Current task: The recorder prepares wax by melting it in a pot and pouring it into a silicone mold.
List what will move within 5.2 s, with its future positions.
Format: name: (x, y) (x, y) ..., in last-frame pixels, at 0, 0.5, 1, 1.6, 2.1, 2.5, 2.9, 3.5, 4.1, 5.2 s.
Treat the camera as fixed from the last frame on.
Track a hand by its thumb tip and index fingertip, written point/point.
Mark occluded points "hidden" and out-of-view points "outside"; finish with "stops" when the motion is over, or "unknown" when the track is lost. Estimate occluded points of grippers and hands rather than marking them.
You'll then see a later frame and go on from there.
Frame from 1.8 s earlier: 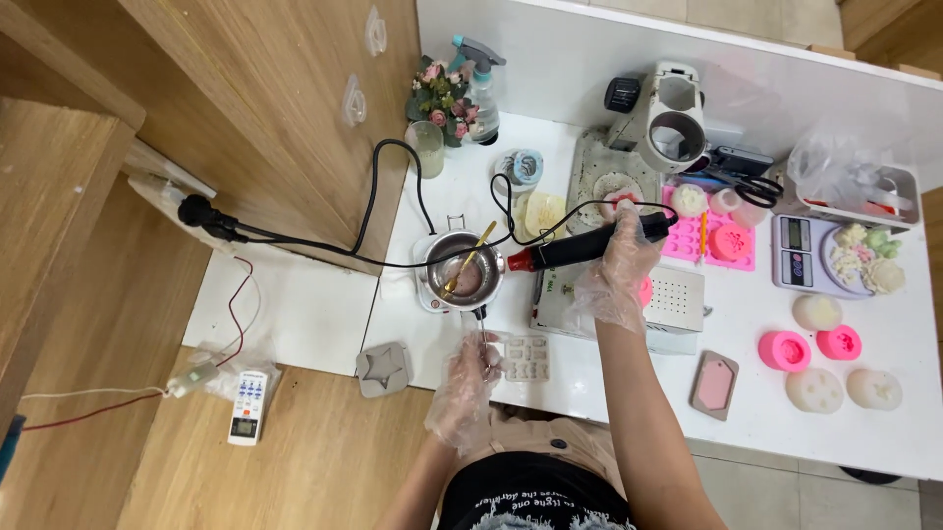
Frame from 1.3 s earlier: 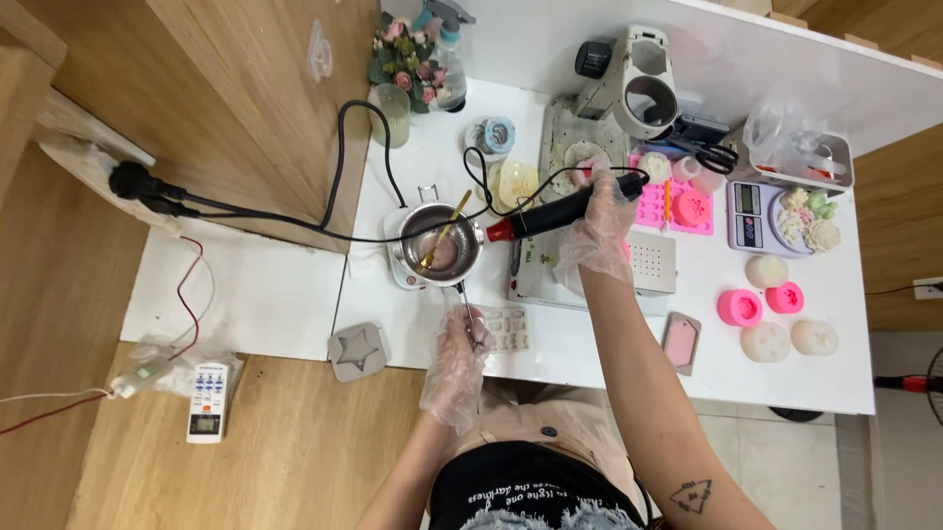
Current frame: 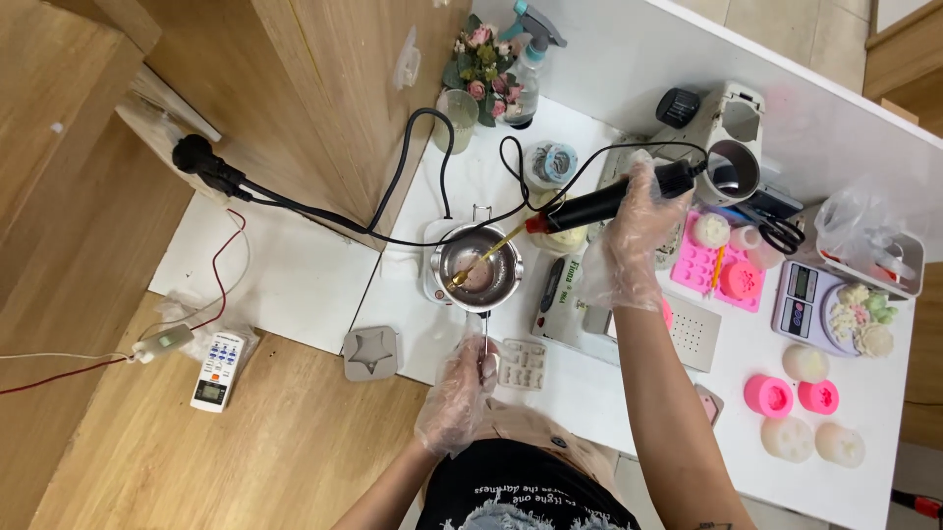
black heat gun with red nozzle: (604, 203) (579, 187) (522, 195) (475, 170) (470, 178) (467, 181) (475, 179) (486, 189) (474, 179) (467, 179)
steel melting pot with wire handle: (479, 268) (485, 265) (486, 263) (488, 254) (488, 254) (489, 253) (489, 249) (493, 257) (490, 254) (486, 248)
left hand: (477, 338)/(495, 358) (477, 332)/(493, 355) (474, 330)/(492, 351) (464, 310)/(477, 333) (464, 306)/(475, 332) (466, 303)/(475, 329) (469, 310)/(479, 334) (473, 311)/(485, 338) (474, 309)/(483, 338) (467, 301)/(477, 332)
right hand: (647, 162)/(676, 156) (618, 134)/(642, 136) (523, 146)/(554, 140) (443, 116)/(477, 88) (436, 134)/(467, 99) (422, 135)/(453, 102) (439, 135)/(477, 95) (460, 137)/(488, 111) (457, 126)/(483, 100) (435, 145)/(461, 122)

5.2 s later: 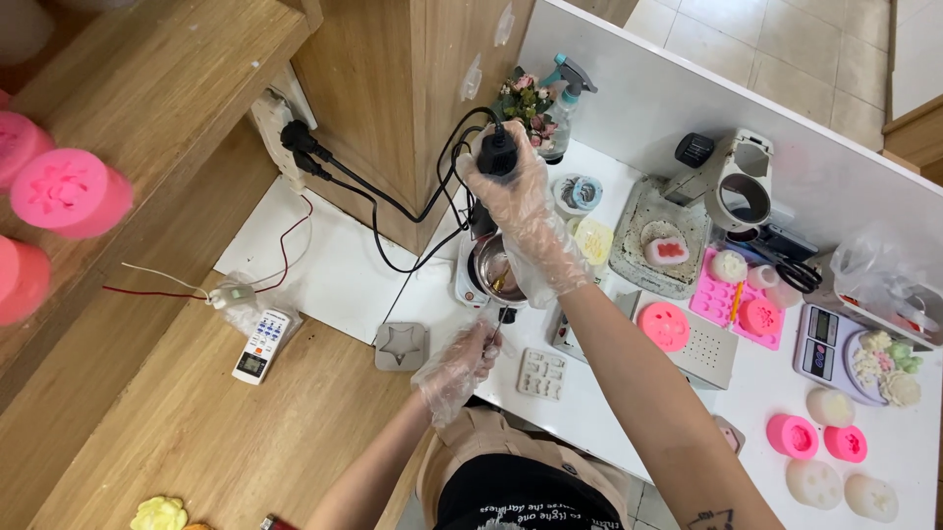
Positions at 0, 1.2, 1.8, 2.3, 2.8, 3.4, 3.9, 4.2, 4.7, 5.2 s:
black heat gun with red nozzle: (489, 188) (553, 201) (539, 201) (527, 207) (524, 209) (525, 218) (524, 212) (529, 203) (543, 194) (538, 204)
right hand: (464, 161)/(485, 143) (525, 179)/(548, 160) (513, 184)/(536, 176) (497, 200)/(516, 182) (493, 208)/(508, 185) (499, 213)/(512, 188) (499, 197)/(518, 178) (508, 174)/(526, 144) (530, 150)/(553, 122) (533, 161)/(573, 118)

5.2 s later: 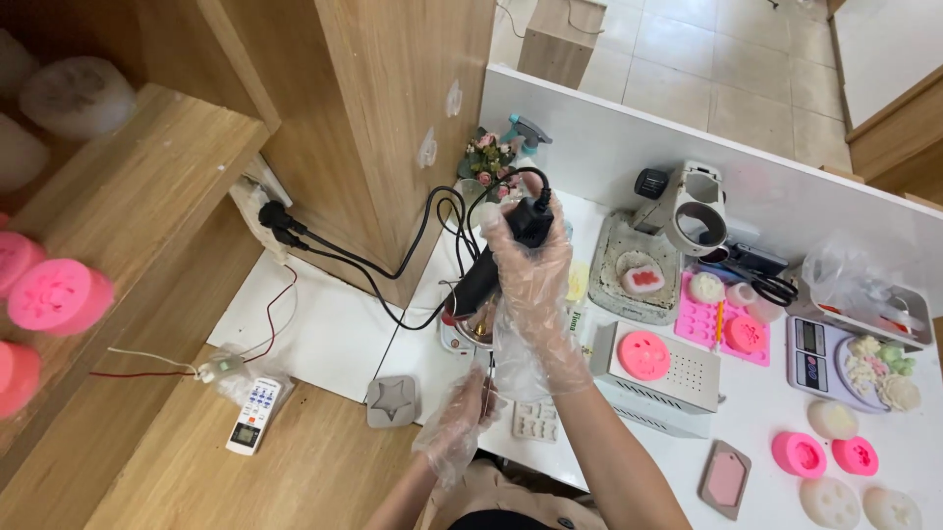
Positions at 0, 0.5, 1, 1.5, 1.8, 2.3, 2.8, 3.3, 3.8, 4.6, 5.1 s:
black heat gun with red nozzle: (495, 262) (382, 328) (342, 357) (337, 328) (339, 347) stops
steel melting pot with wire handle: (482, 318) (501, 315) (501, 315) (501, 315) (501, 315) (491, 321) (534, 312) (551, 312) (565, 338) (539, 347) (511, 336)
gold spoon: (468, 304) (468, 304) (468, 304) (468, 304) (468, 304) (517, 311) (603, 312) (604, 312) (610, 335) (578, 341) (544, 329)
grey tag mold with pink wax: (725, 478) (725, 478) (725, 478) (725, 478) (725, 478) (725, 478) (725, 478) (646, 460) (635, 453) (702, 421) (652, 384)
left hand: (476, 368)/(490, 395) (404, 373)/(399, 313) (360, 349)/(348, 373) (343, 326)/(334, 335) (434, 357)/(409, 349) (469, 363)/(498, 380) (517, 354)/(518, 398) (536, 356)/(543, 400) (557, 382)/(573, 425) (539, 419)/(551, 434) (520, 396)/(527, 413)
right hand: (490, 221)/(524, 178) (444, 273)/(453, 261) (468, 423)/(475, 411) (545, 382)/(546, 369) (531, 281)/(550, 269) (496, 280)/(499, 276) (604, 315)/(596, 294) (671, 473)/(665, 469) (667, 452)/(671, 451) (736, 405)/(727, 407) (672, 362)/(677, 370)

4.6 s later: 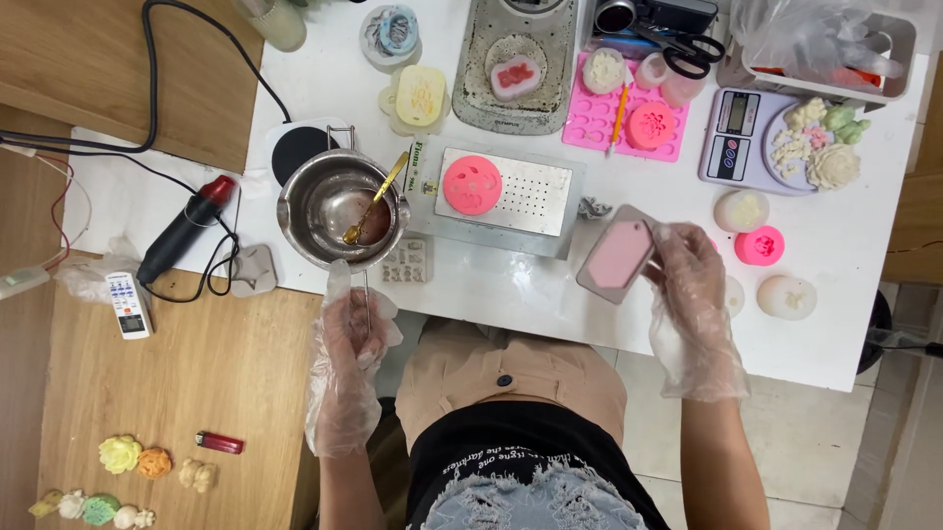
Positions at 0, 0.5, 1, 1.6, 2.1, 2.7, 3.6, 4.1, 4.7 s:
steel melting pot with wire handle: (343, 209) (321, 200) (324, 171) (310, 156) stops
gold spoon: (377, 196) (348, 186) (346, 159) (329, 148) stops
grey tag mold with pink wax: (619, 253) (562, 215) (563, 218) (563, 218) (560, 221) (538, 260) (251, 253) (223, 222) (176, 199)
left hand: (337, 300)/(375, 308) (320, 275)/(354, 286) (325, 231)/(364, 246) (279, 261)/(289, 286) (498, 259)/(535, 267) (505, 255)/(533, 238) (245, 217)/(289, 203) (200, 198)/(252, 184) (176, 172)/(237, 191)
right hand: (665, 228)/(659, 231) (586, 183)/(600, 190) (585, 171)/(603, 164) (617, 178)/(623, 168) (592, 188)/(597, 188) (584, 240)/(578, 212) (349, 215)/(351, 215) (324, 190)/(335, 189) (287, 153)/(284, 155)

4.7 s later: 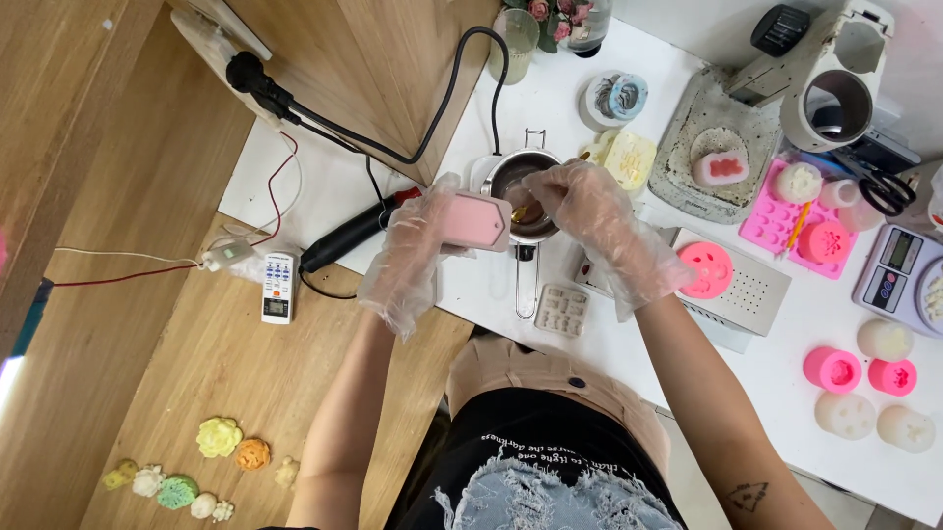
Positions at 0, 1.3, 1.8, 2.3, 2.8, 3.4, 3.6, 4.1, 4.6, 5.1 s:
grey tag mold with pink wax: (471, 221) (470, 178) (504, 182) (494, 185) (502, 194) (496, 196) (498, 197) (495, 196) (497, 200) (492, 208)
left hand: (450, 181)/(470, 206) (430, 182)/(445, 166) (471, 188)/(486, 167) (459, 197)/(470, 171) (468, 208)/(469, 184) (468, 208)/(474, 182) (468, 205)/(478, 184) (467, 198)/(478, 181) (473, 199)/(483, 184) (463, 204)/(475, 194)
right hand: (537, 188)/(527, 186) (517, 210)/(509, 197) (535, 204)/(529, 203) (536, 190)/(527, 181) (545, 184)/(532, 171) (535, 188)/(527, 183) (533, 187)/(526, 182) (541, 175)/(537, 171) (531, 188)/(526, 180) (531, 191)/(536, 198)

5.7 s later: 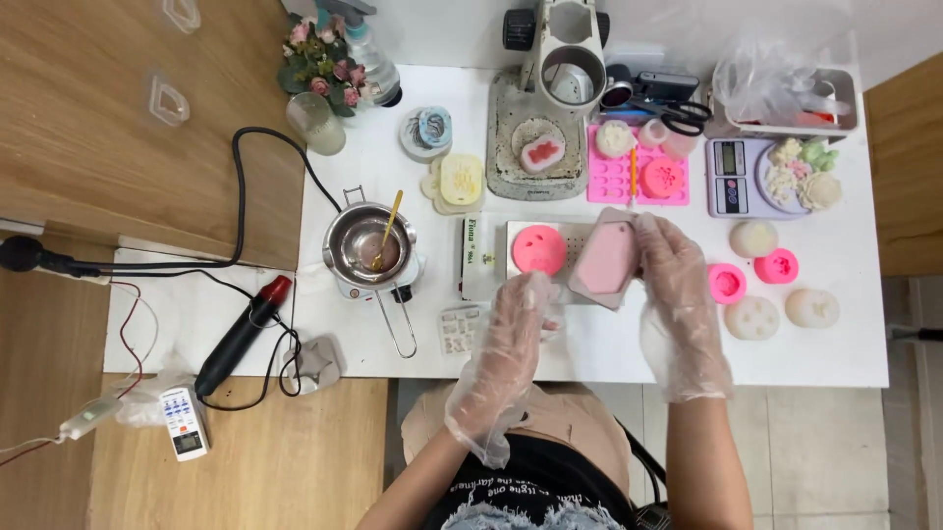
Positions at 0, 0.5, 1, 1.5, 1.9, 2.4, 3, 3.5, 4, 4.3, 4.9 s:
steel melting pot with wire handle: (368, 244) (368, 244) (387, 241) (479, 223) (532, 220) (549, 225) (556, 225) (570, 224) (572, 222) (565, 222) (564, 226)
gold spoon: (387, 230) (387, 230) (387, 230) (493, 208) (545, 226) (577, 191) (589, 187) (596, 177) (599, 189) stops
left hand: (544, 314)/(547, 280) (382, 329)/(417, 317) (401, 296)/(428, 312) (487, 309)/(498, 326) (538, 317)/(535, 323) (559, 320)/(548, 319) (564, 323)/(552, 320) (577, 320)/(564, 319) (578, 316)/(565, 315) (573, 317)/(559, 312) (568, 319)/(558, 315)
right hand: (643, 222)/(622, 221) (619, 214)/(624, 202) (551, 210)/(550, 198) (557, 199)/(548, 168) (612, 201)/(590, 199) (670, 167)/(637, 176) (688, 162)/(651, 168) (691, 168)/(661, 164) (688, 160)/(657, 169) (682, 163)/(650, 169) (676, 163)/(644, 170)

